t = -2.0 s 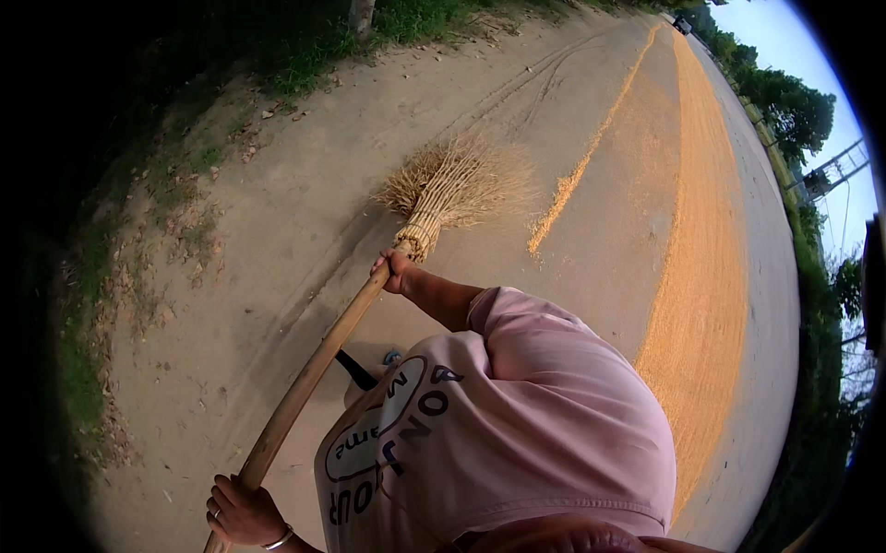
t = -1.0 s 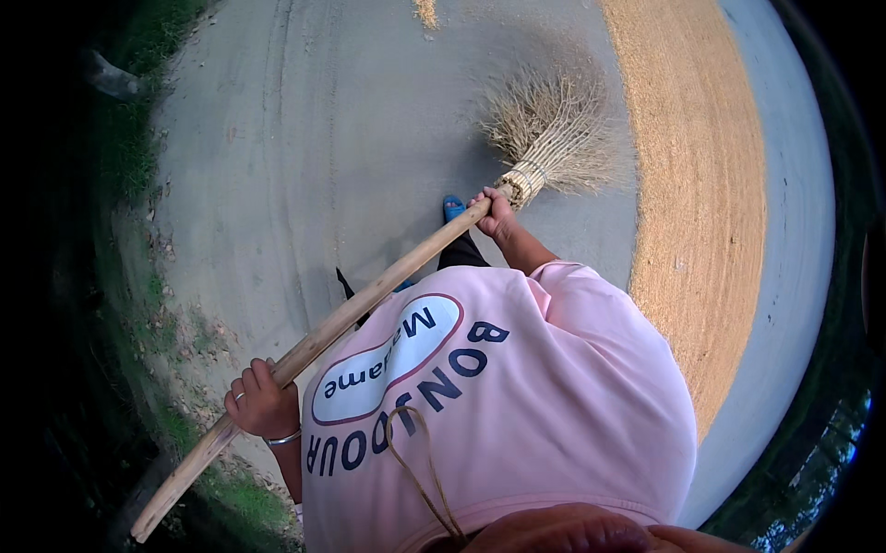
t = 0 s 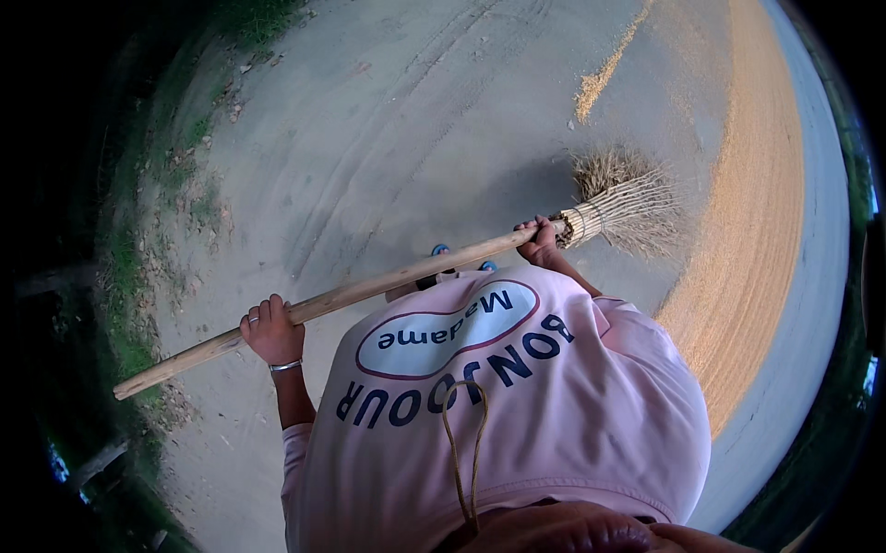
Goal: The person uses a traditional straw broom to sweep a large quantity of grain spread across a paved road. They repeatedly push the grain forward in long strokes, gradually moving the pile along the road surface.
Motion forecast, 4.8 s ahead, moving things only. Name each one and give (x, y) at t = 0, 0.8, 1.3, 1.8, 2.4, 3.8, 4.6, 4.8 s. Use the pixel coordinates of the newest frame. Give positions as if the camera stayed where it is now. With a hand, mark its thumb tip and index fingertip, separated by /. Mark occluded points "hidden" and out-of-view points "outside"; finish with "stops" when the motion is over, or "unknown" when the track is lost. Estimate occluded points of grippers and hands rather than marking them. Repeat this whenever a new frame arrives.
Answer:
straw broom with wooden handle: (577, 224) outside outside (537, 432) (398, 492) (473, 521) (341, 453) (304, 440)
left hand: (287, 310)/(284, 311) outside outside (383, 442)/(385, 444) (295, 517)/(293, 519) (338, 511)/(339, 514) (293, 511)/(292, 514) (300, 527)/(300, 529)
right hand: (538, 217)/(538, 223) outside outside (533, 390)/(531, 393) (382, 467)/(382, 469) (473, 480)/(469, 484) (339, 422)/(341, 426) (305, 415)/(308, 418)

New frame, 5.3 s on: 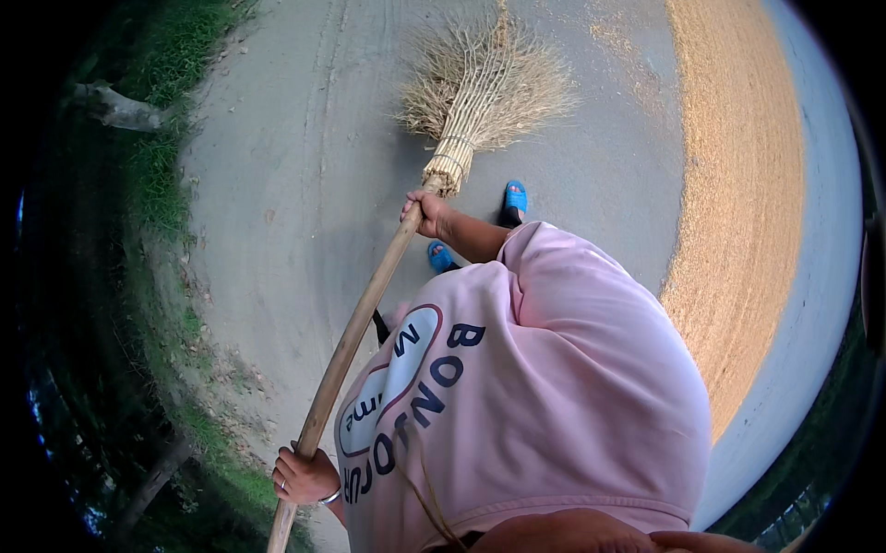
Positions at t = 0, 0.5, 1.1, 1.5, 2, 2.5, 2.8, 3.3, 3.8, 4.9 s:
straw broom with wooden handle: (447, 167) outside (660, 123) (500, 15) (323, 13) outside outside (673, 16) outside outside
right hand: (407, 195)/(407, 199) (638, 506)/(636, 512) (613, 135)/(613, 142) (473, 57)/(476, 61) (323, 65)/(325, 68) outside (573, 26)/(572, 28) (638, 50)/(637, 51) outside outside

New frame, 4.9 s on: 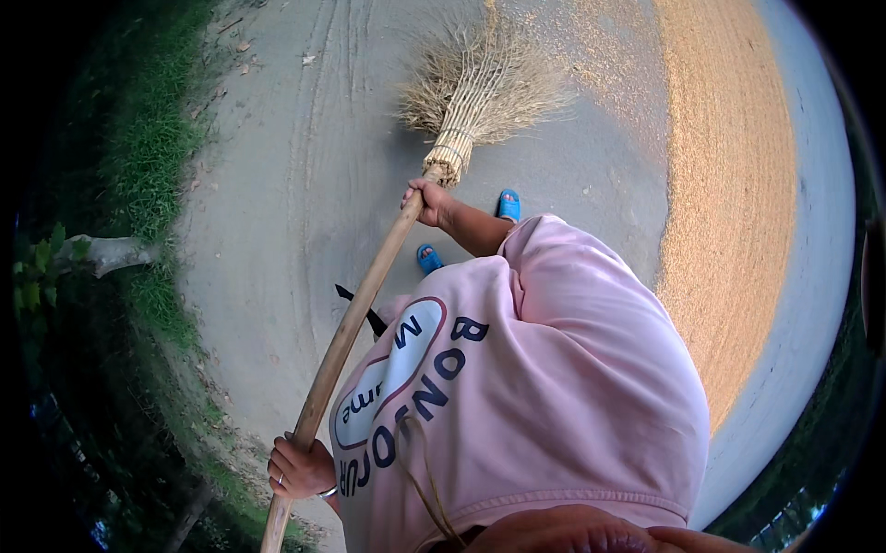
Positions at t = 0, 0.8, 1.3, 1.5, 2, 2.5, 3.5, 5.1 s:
straw broom with wooden handle: (446, 160) (703, 228) (717, 536) (701, 546) (670, 433) (791, 183) outside hidden
left hand: (283, 434)/(289, 446) (471, 140)/(480, 136) outside outside outside (825, 362)/(822, 369) outside unknown
right hand: (410, 182)/(411, 188) (649, 220)/(649, 225) (700, 495)/(697, 501) (680, 502)/(678, 508) (573, 369)/(573, 375) (741, 176)/(742, 179) outside (713, 5)/(715, 8)

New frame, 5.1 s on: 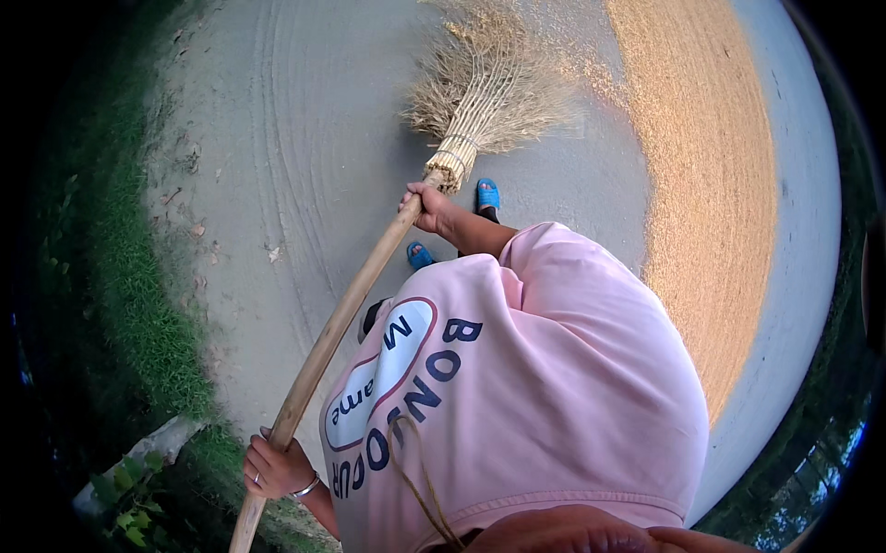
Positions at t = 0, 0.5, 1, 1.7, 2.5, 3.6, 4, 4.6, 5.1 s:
straw broom with wooden handle: (450, 166) (667, 204) (452, 510) (288, 475) (355, 447) (647, 249) (604, 269) (417, 396) (334, 500)
left hand: (258, 428)/(262, 443) (314, 241)/(319, 247) (324, 490)/(325, 492) (255, 500)/(256, 503) (287, 513)/(290, 516) (548, 252)/(555, 251) (477, 322)/(482, 324) (340, 493)/(343, 494) (277, 529)/(272, 528)
right hand: (409, 185)/(409, 189) (604, 190)/(602, 194) (458, 467)/(454, 471) (288, 437)/(290, 439) (340, 402)/(341, 404) (618, 227)/(617, 233) (571, 248)/(570, 252) (389, 359)/(389, 363) (329, 467)/(329, 467)

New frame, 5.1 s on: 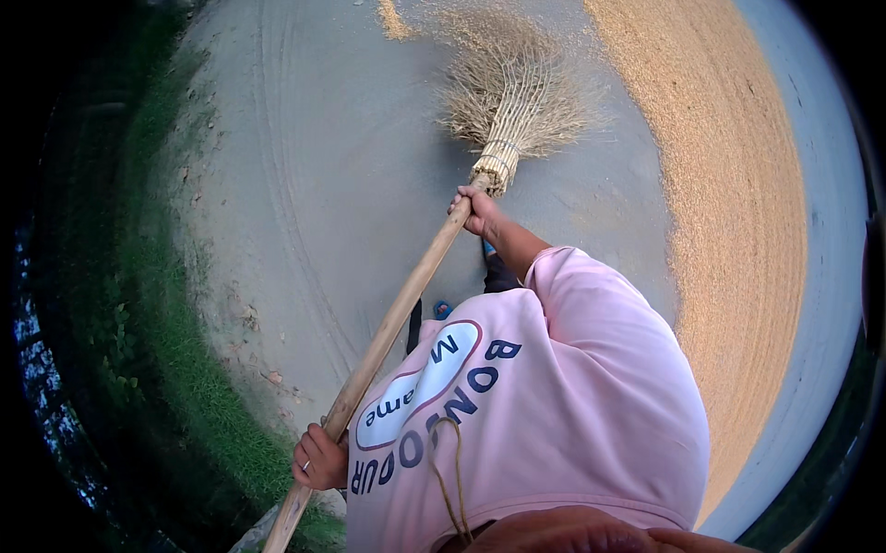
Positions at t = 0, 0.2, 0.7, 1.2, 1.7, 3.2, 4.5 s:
straw broom with wooden handle: (493, 169) (524, 341) outside (384, 546) outside outside (332, 467)
left hand: (330, 416)/(318, 431) (329, 496)/(330, 501) outside outside outside (310, 529)/(305, 527) outside
right hand: (462, 186)/(462, 190) (499, 295)/(498, 300) (470, 514)/(469, 518) (370, 526)/(372, 528) (406, 533)/(406, 533) (482, 487)/(479, 494) (339, 424)/(341, 425)

